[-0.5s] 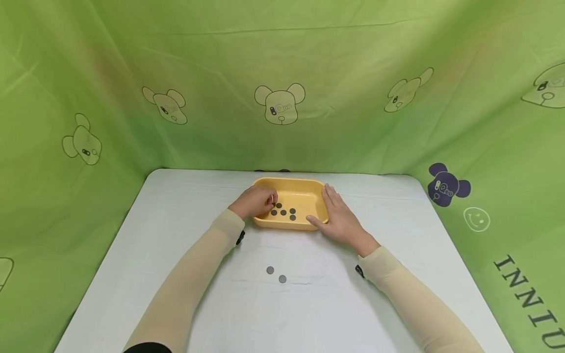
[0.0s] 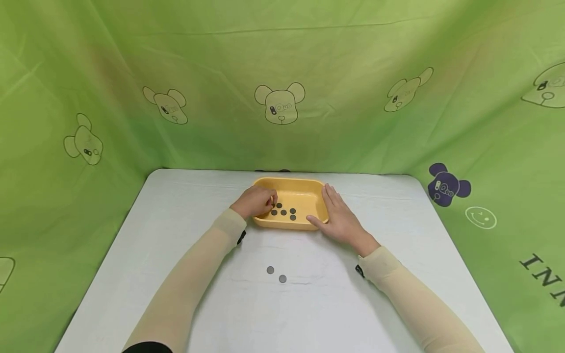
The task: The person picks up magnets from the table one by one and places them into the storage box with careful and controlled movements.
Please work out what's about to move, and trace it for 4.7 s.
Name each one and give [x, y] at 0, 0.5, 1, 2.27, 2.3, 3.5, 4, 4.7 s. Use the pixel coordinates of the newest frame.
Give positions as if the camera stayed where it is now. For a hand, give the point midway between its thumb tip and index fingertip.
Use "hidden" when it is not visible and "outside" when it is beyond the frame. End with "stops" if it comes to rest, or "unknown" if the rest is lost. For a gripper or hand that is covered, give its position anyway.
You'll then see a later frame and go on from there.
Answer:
left hand: [288, 205] [288, 206] [287, 206] [288, 206] [288, 206] [284, 239] [285, 257] [286, 267]

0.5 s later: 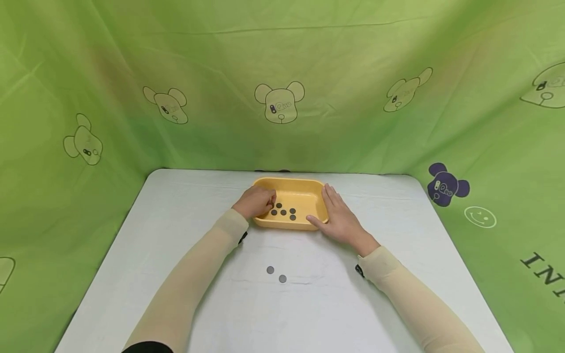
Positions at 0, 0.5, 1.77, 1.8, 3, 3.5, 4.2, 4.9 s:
left hand: [287, 205] [286, 204] [287, 205] [287, 205] [283, 237] [284, 255] [285, 265] [285, 268]

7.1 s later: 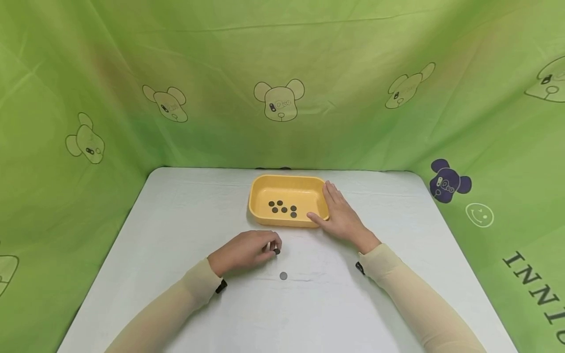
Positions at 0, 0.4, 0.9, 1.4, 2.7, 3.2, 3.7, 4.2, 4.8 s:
small round dark magnet: [276, 251] [280, 233] [283, 213] [285, 203] [288, 201] [288, 203] [288, 203] [288, 203] hidden
left hand: [291, 251] [295, 234] [297, 214] [300, 205] [304, 201] [305, 202] [304, 202] [304, 202] [309, 202]

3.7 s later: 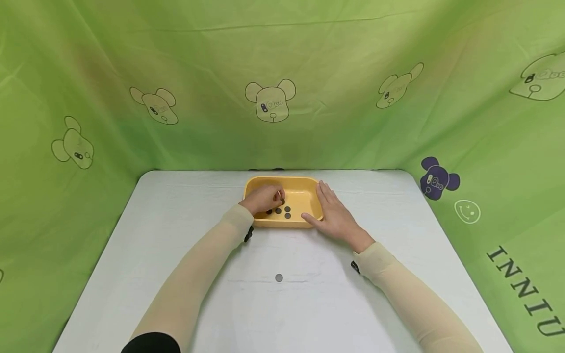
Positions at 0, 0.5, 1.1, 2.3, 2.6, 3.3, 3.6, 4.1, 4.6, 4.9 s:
left hand: [297, 201] [297, 202] [303, 201] [292, 222] [291, 233] [294, 261] [295, 268] [295, 274] stops

